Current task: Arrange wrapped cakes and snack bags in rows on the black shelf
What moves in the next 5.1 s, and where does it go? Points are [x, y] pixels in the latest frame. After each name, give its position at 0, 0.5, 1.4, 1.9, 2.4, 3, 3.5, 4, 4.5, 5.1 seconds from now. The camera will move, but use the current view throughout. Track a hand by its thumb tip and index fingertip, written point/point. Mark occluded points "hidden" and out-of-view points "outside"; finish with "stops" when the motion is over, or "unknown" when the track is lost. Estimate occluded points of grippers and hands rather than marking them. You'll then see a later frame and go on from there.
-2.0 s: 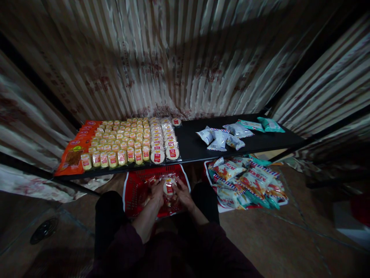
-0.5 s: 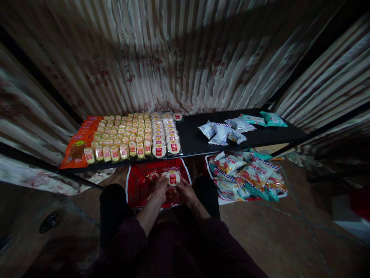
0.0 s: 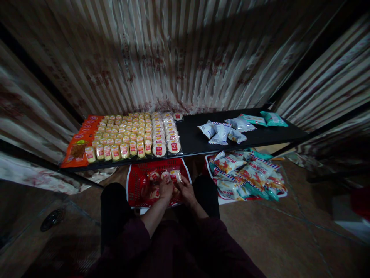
round white wrapped cake with red label: [174, 178] [167, 176] [169, 181] [166, 178] [174, 178] [177, 178] [186, 169] [192, 153] [190, 144] [191, 133]
right hand: [175, 182]/[176, 174] [168, 188]/[168, 178] [175, 184]/[173, 177] [171, 185]/[169, 180] [178, 180]/[175, 179] [183, 178]/[181, 176] [193, 169]/[189, 167] [200, 152]/[196, 150] [197, 145]/[195, 144] [197, 133]/[195, 134]

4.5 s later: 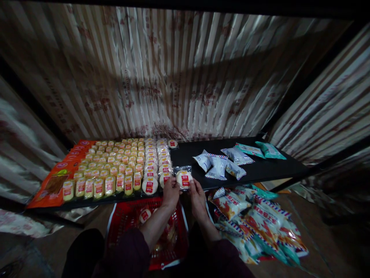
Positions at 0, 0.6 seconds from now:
round white wrapped cake with red label: [184, 179] [185, 165]
left hand: [179, 184]/[178, 180] [180, 172]/[179, 166]
right hand: [191, 181]/[189, 178] [191, 166]/[189, 165]

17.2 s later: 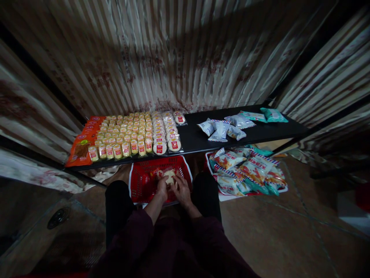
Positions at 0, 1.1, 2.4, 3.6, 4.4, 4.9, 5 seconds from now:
round white wrapped cake with red label: [169, 178] [177, 175] [194, 151] [190, 130] [187, 123] [184, 121] [183, 121]
left hand: [169, 176]/[169, 177] [176, 180]/[174, 176] [190, 156]/[189, 152] [189, 136]/[188, 132] [190, 129]/[189, 126] [189, 127]/[186, 125] [189, 127]/[186, 125]
right hand: [171, 184]/[172, 177] [183, 177]/[181, 174] [200, 151]/[197, 150] [195, 131]/[193, 131] [191, 125]/[190, 124] [188, 124]/[186, 123] [188, 125]/[186, 123]

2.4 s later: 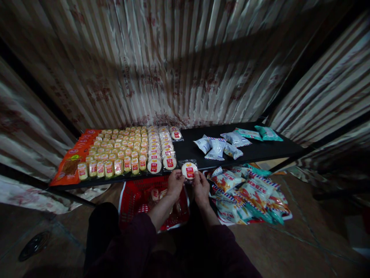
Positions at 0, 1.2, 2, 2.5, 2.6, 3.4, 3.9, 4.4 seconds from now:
round white wrapped cake with red label: [189, 171] [185, 147] [183, 139] [179, 137] stops
left hand: [185, 177]/[184, 173] [184, 154]/[184, 149] [186, 147]/[184, 143] [184, 144]/[182, 141] [184, 144]/[182, 141] [183, 142]/[183, 140] [183, 142]/[184, 140] [185, 146]/[187, 145]
right hand: [196, 172]/[193, 170] [191, 149]/[189, 148] [187, 141]/[186, 140] [184, 141]/[182, 139] [184, 141]/[182, 139] [183, 140]/[183, 139] [183, 141]/[184, 138] [186, 146]/[185, 140]

